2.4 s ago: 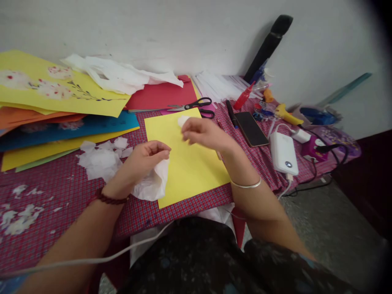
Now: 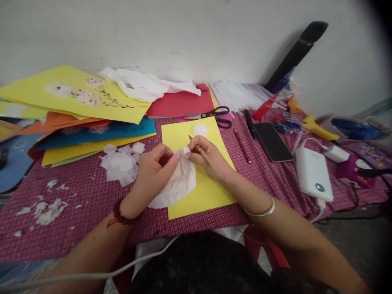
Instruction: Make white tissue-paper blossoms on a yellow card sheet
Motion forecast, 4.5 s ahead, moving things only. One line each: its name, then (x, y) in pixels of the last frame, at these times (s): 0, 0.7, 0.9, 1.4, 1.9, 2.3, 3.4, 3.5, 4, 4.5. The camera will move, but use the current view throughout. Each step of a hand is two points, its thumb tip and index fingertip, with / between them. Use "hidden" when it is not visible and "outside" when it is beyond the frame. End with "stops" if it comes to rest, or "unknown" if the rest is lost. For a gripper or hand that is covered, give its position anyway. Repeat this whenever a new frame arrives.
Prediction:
pointed wooden craft stick: (201, 151) (201, 160) (199, 164) (220, 138) (214, 141) (213, 141) (214, 140) stops
white tissue sheet: (178, 181) (176, 184) (175, 189) (169, 190) (162, 193) (162, 193) (164, 194) (164, 194) (169, 193) (170, 193)
left hand: (177, 155)/(171, 161) (180, 161)/(179, 145) (185, 160)/(183, 157) (181, 158)/(184, 159) (184, 157)/(184, 165) (184, 157)/(185, 164) (183, 158)/(185, 162) (183, 159)/(185, 162) (180, 159)/(183, 162) (180, 160)/(183, 162)
right hand: (182, 157)/(192, 151) (184, 163)/(190, 155) (182, 166)/(188, 158) (208, 132)/(193, 138) (194, 145)/(189, 148) (193, 146)/(188, 149) (193, 145)/(190, 150) stops

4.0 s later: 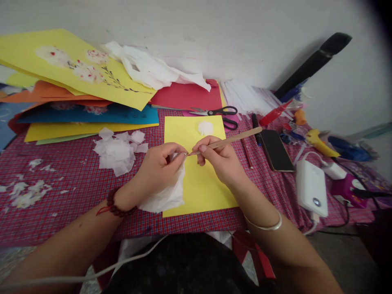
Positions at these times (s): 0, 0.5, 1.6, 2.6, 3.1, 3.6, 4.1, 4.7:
pointed wooden craft stick: (225, 141) (228, 142) (219, 134) stops
white tissue sheet: (167, 190) (168, 190) (172, 186) (173, 186) (179, 183) (174, 185) stops
left hand: (183, 155)/(186, 159) (182, 157)/(185, 159) (184, 160)/(184, 151) (184, 159)/(184, 152) (186, 160)/(183, 167) (187, 155)/(187, 168) (185, 162)/(182, 169) (189, 156)/(185, 167)
right hand: (198, 145)/(195, 151) (199, 144)/(196, 150) (199, 144)/(199, 145) (196, 145)/(196, 150) (201, 140)/(201, 142) (195, 144)/(197, 147) stops

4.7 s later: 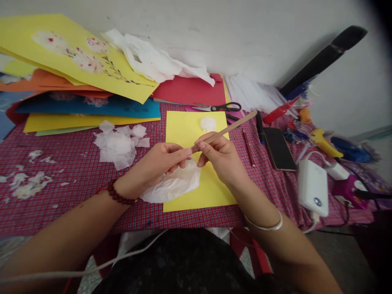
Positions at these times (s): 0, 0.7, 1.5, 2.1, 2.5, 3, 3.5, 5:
pointed wooden craft stick: (224, 131) (235, 120) (243, 131) (235, 144) (230, 154) (224, 169) (233, 158) (218, 178)
white tissue sheet: (175, 181) (176, 177) (183, 160) (183, 168) (184, 165) (182, 166) (183, 165) (179, 169)
left hand: (191, 152)/(187, 162) (190, 154)/(185, 161) (178, 148)/(172, 151) (189, 145)/(180, 146) (194, 154)/(189, 158) (188, 153)/(187, 154) (190, 152)/(184, 150) (186, 153)/(183, 156)
right hand: (196, 141)/(198, 144) (215, 127)/(211, 133) (205, 135)/(213, 147) (192, 152)/(201, 154) (194, 148)/(200, 150) (193, 154)/(188, 142) (199, 148)/(193, 140) (193, 152)/(189, 146)

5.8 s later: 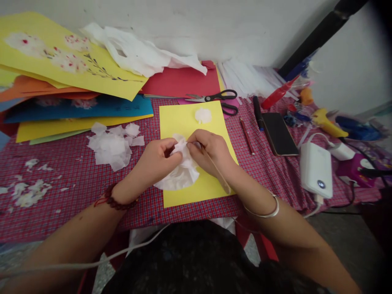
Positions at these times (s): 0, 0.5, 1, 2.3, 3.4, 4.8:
pointed wooden craft stick: (214, 167) (220, 139) (225, 141) (224, 148) (216, 169) (246, 133)
white tissue sheet: (179, 167) (183, 163) (183, 147) (175, 129) (160, 125) (186, 141)
left hand: (180, 156)/(179, 159) (183, 154)/(181, 159) (187, 150)/(184, 153) (165, 136)/(152, 137) (157, 131)/(145, 119) (176, 151)/(181, 136)
right hand: (190, 145)/(189, 148) (180, 142)/(186, 139) (194, 135)/(199, 137) (184, 162)/(188, 161) (180, 158)/(185, 149) (196, 139)/(196, 126)

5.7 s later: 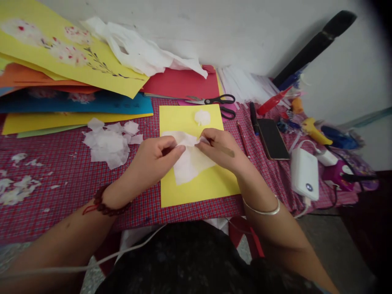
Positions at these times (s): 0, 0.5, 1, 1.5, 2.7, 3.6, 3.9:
pointed wooden craft stick: (219, 147) (220, 152) (224, 163) (230, 146) (222, 137) (232, 135) (218, 156)
white tissue sheet: (188, 156) (184, 158) (187, 163) (193, 160) (186, 153) (182, 148) (188, 150)
left hand: (186, 149)/(168, 162) (194, 169)/(176, 175) (193, 172)/(178, 177) (187, 171)/(175, 174) (175, 141)/(172, 143) (173, 135)/(169, 132) (187, 159)/(191, 157)
right hand: (198, 143)/(208, 148) (201, 143)/(201, 148) (196, 151)/(191, 144) (196, 138)/(205, 143) (204, 136)/(213, 139) (205, 129)/(211, 118) (198, 143)/(211, 147)

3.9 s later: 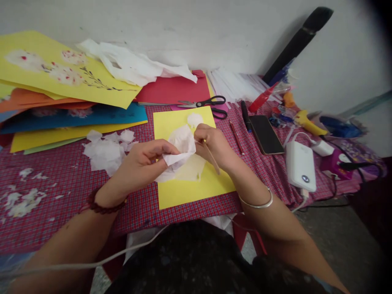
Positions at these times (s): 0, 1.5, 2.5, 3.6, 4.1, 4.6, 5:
pointed wooden craft stick: (210, 155) (213, 144) (231, 127) hidden (188, 132) (200, 129) (212, 124)
white tissue sheet: (179, 152) (161, 142) (138, 133) hidden (133, 134) (145, 136) (157, 139)
thin translucent tissue ply: hidden (185, 155) (188, 139) (182, 149) (179, 160) stops
left hand: (177, 160)/(180, 158) (156, 137)/(145, 102) (112, 101)/(114, 110) unknown
right hand: (191, 145)/(202, 147) (190, 139)/(205, 146) (195, 129)/(206, 140) (189, 160)/(186, 159) (143, 143)/(146, 146) (158, 135)/(173, 146) (168, 131)/(182, 141)

